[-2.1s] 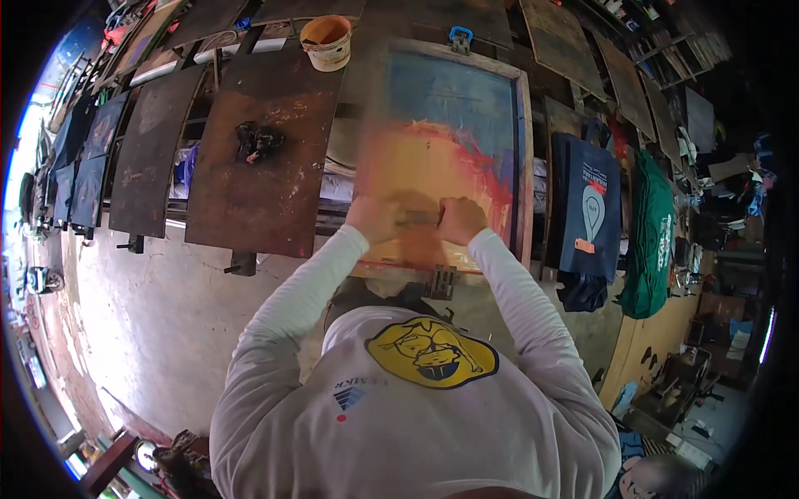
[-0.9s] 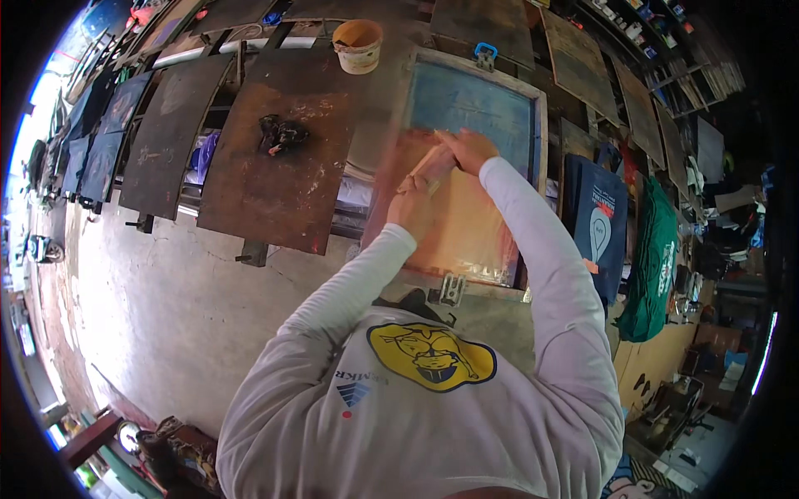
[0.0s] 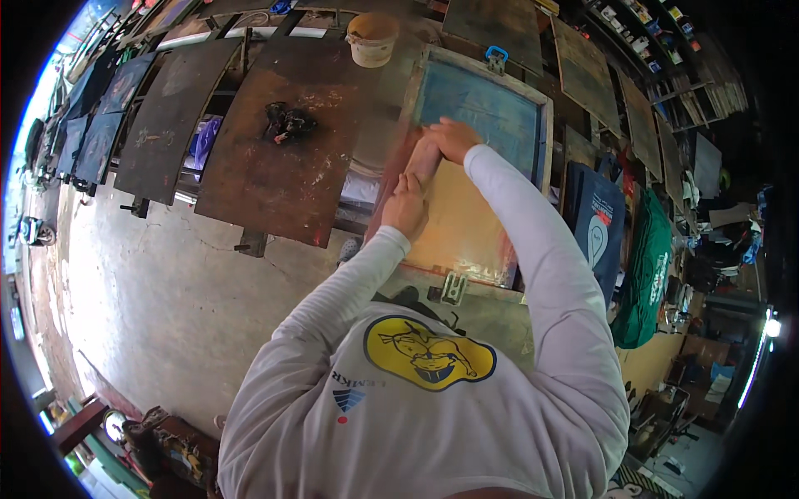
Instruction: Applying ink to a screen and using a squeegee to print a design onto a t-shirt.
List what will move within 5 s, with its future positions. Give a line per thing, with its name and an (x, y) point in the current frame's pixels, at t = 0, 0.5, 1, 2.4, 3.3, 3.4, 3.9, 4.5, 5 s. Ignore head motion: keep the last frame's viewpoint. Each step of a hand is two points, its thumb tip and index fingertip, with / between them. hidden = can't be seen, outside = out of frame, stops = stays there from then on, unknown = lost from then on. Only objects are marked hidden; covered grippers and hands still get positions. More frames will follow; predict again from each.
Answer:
wooden squeegee: (422, 162) (448, 198) (436, 195) (448, 147) (451, 160) (444, 177) (424, 235) (458, 216) (504, 206)
left hand: (422, 202)/(408, 175) (439, 238)/(433, 214) (409, 206)/(418, 189) (433, 149)/(430, 132) (442, 163)/(442, 137) (427, 179)/(427, 155) (403, 241)/(401, 217) (444, 221)/(445, 193) (498, 202)/(505, 183)
right hand: (439, 144)/(429, 140) (472, 183)/(468, 180) (462, 196)/(464, 191) (464, 159)/(473, 158) (469, 170)/(475, 169) (463, 187)/(470, 185) (445, 251)/(451, 246) (473, 237)/(479, 232) (510, 229)/(511, 231)

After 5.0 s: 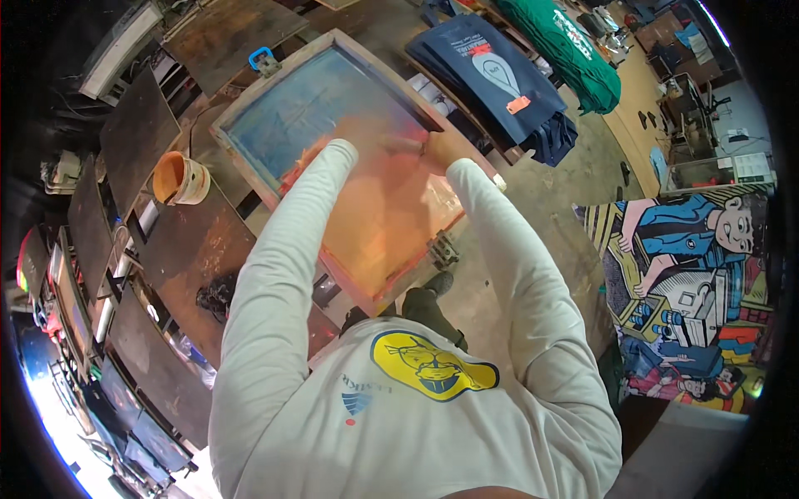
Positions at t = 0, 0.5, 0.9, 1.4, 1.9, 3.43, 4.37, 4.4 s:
wooden squeegee: (402, 145) (360, 219) (407, 137) (385, 188) (397, 143) (403, 179) (427, 170) (424, 169)
left hand: (393, 150)/(380, 130) (349, 223)/(335, 206) (400, 144)/(395, 125) (374, 188)/(369, 172) (392, 150)/(387, 136) (398, 181)/(396, 159) (412, 171)/(410, 150) (418, 163)/(415, 143)
right hand: (427, 152)/(431, 150) (386, 229)/(393, 225) (423, 158)/(425, 148) (407, 204)/(407, 194) (416, 158)/(415, 149) (422, 202)/(425, 192) (429, 195)/(436, 186) (433, 189)/(440, 180)

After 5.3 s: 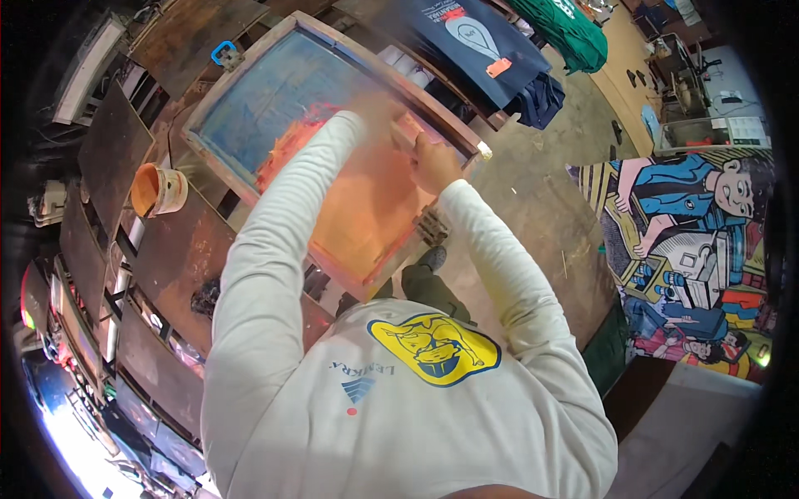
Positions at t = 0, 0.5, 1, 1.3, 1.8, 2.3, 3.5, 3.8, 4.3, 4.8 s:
wooden squeegee: (399, 138) (371, 174) (334, 215) (325, 186) (368, 230) (364, 234) (389, 229) (349, 188) (391, 221) (333, 199)
left hand: (395, 141)/(390, 120) (360, 176)/(353, 154) (331, 215)/(318, 195) (321, 184)/(299, 170) (360, 250)/(337, 235) (367, 242)/(339, 245) (388, 248)/(369, 242) (361, 198)/(340, 192) (388, 240)/(372, 232) (326, 210)/(305, 207)
right hand: (416, 158)/(422, 148) (386, 197)/(388, 182) (357, 231)/(355, 216) (347, 176)/(343, 169) (387, 222)/(373, 215) (387, 223)/(376, 217) (405, 217)/(393, 209) (379, 178)/(363, 168) (410, 208)/(395, 203) (361, 188)/(344, 178)

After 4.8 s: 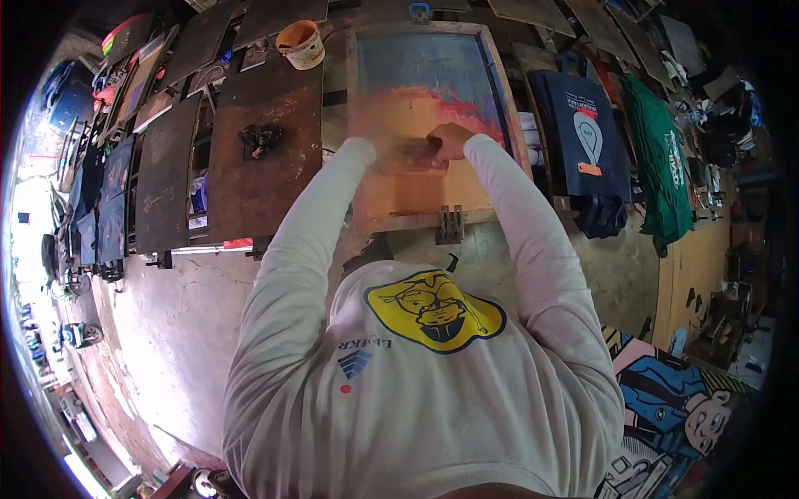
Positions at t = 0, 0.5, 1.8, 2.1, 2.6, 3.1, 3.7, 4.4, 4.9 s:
wooden squeegee: (413, 151) (420, 187) (423, 156) (426, 162) (424, 161) (421, 201) (424, 158) (424, 144) (426, 169)
left hand: (402, 152)/(391, 140) (400, 194)/(401, 175) (410, 166)/(407, 149) (408, 171)/(404, 157) (406, 169)/(403, 157) (402, 204)/(400, 193) (410, 161)/(404, 142) (405, 152)/(404, 136) (413, 180)/(417, 163)
right hand: (437, 161)/(432, 147) (441, 190)/(438, 179) (440, 168)/(437, 152) (439, 170)/(441, 160) (441, 163)/(435, 155) (437, 206)/(433, 189) (441, 164)/(440, 153) (443, 147)/(439, 137) (444, 180)/(442, 168)

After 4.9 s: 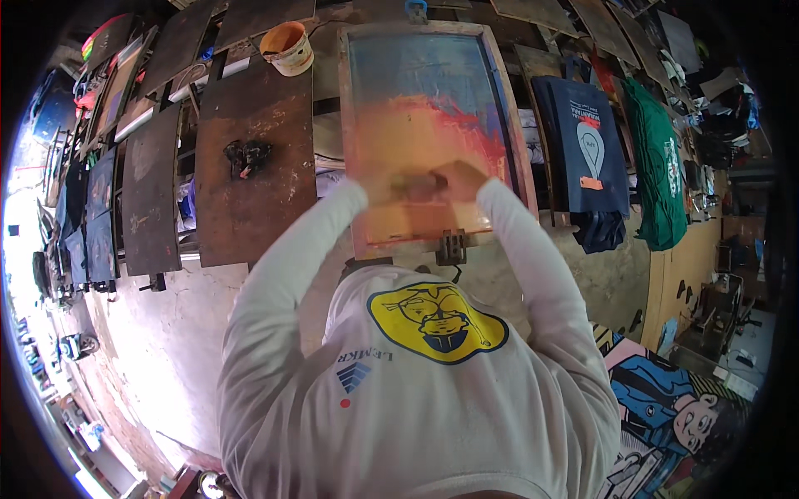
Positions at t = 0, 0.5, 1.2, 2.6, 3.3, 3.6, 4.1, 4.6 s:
wooden squeegee: (417, 186) (419, 210) (403, 173) (394, 146) (408, 210) (408, 182) (396, 162) (412, 216)
left hand: (404, 201)/(407, 180) (403, 217)/(398, 200) (396, 186)/(384, 172) (385, 140)/(372, 126) (393, 214)/(383, 200) (398, 180)/(386, 160) (385, 152)/(375, 130) (393, 223)/(394, 205)
right hand: (436, 197)/(433, 183) (442, 212)/(438, 199) (424, 183)/(422, 172) (411, 144)/(411, 134) (429, 218)/(432, 203) (434, 199)/(431, 178) (422, 178)/(414, 154) (433, 217)/(431, 207)

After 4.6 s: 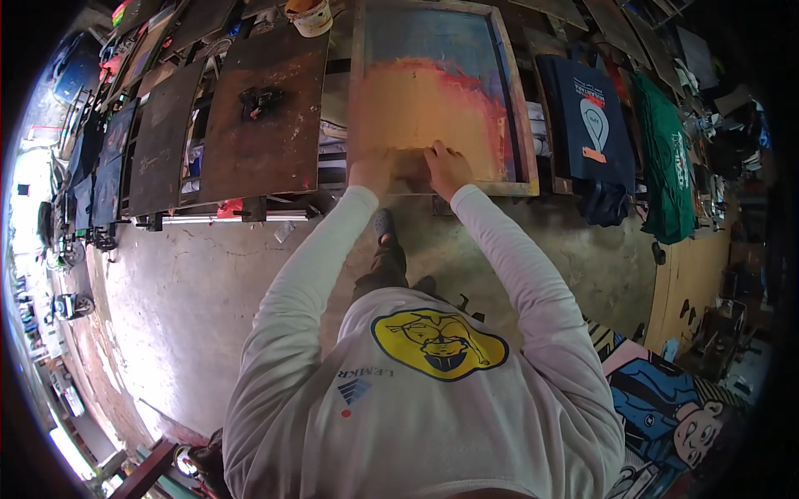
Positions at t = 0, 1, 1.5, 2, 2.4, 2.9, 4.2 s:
wooden squeegee: (409, 163) (409, 119) (425, 110) (412, 152) (410, 159) (405, 171) (416, 116)
left hand: (390, 169)/(393, 151) (399, 128)/(395, 105) (410, 108)/(410, 93) (392, 153)/(393, 141) (386, 153)/(386, 150) (385, 174)/(386, 159) (397, 120)/(405, 111)
right hand: (431, 167)/(429, 156) (427, 135)/(421, 105) (438, 121)/(441, 98) (432, 153)/(422, 134) (435, 160)/(429, 152) (426, 177)/(424, 166) (431, 124)/(429, 110)

